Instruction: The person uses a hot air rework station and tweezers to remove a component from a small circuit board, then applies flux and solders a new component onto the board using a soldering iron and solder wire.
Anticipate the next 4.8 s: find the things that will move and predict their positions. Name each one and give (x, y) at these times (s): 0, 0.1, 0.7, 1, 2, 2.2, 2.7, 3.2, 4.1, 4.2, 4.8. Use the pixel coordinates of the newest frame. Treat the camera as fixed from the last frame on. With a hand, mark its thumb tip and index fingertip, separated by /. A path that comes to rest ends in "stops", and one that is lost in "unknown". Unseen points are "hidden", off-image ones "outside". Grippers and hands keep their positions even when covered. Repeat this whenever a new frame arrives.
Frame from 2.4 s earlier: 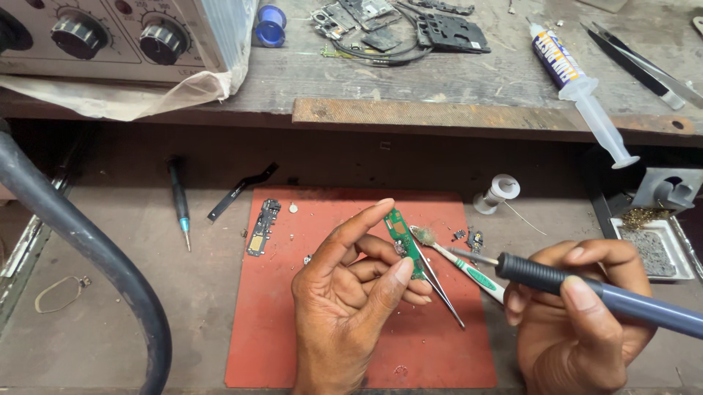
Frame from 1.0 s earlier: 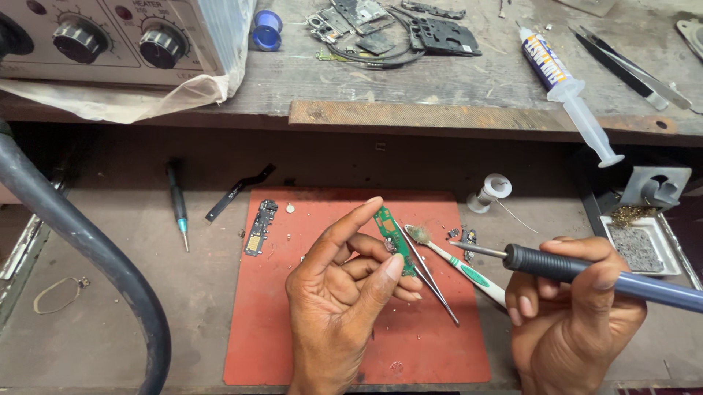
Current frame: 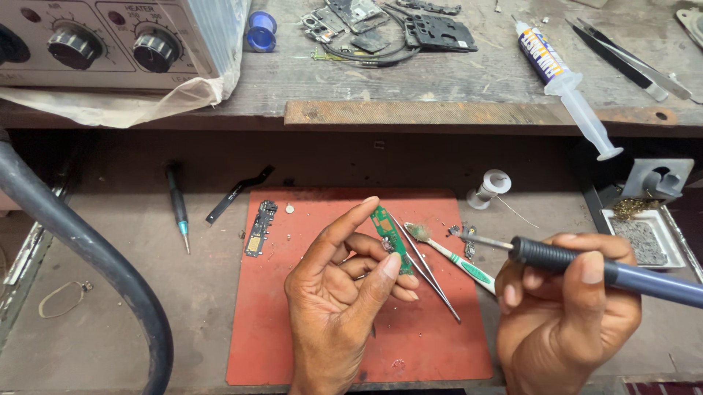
blue-handled soldering iron: (587, 267) (580, 273) (565, 287) (562, 290) (557, 290) (557, 290) (556, 290) (556, 289) (564, 293) stops
left hand: (393, 261)/(372, 201) (393, 263)/(372, 201) (398, 266)/(379, 207) (401, 268)/(385, 209) (400, 271)/(385, 209) (401, 272)/(385, 210) (400, 268)/(384, 208) (402, 268)/(384, 207) (397, 266)/(376, 206) stops
right hand: (592, 261)/(565, 257) (583, 264)/(562, 268) (548, 268)/(537, 276) (542, 270)/(537, 277) (531, 268)/(536, 272) (530, 267)/(535, 271) (530, 268)/(535, 272) (527, 268)/(533, 271) (520, 269)/(524, 278) stops

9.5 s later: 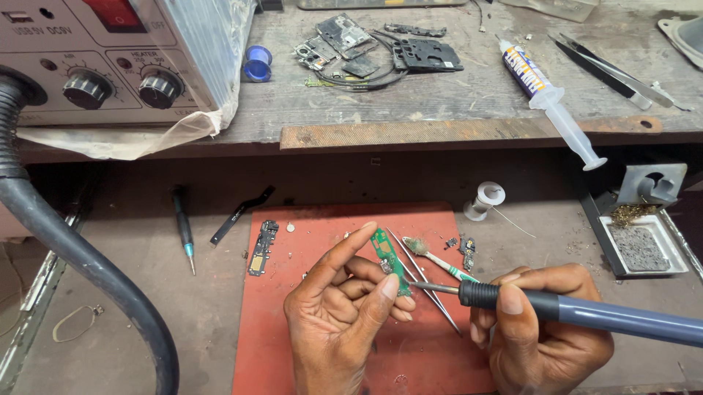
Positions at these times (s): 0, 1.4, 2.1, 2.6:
right hand: (513, 282)/(517, 293) (513, 279)/(515, 291) (522, 285)/(526, 289) (525, 292)/(531, 289)

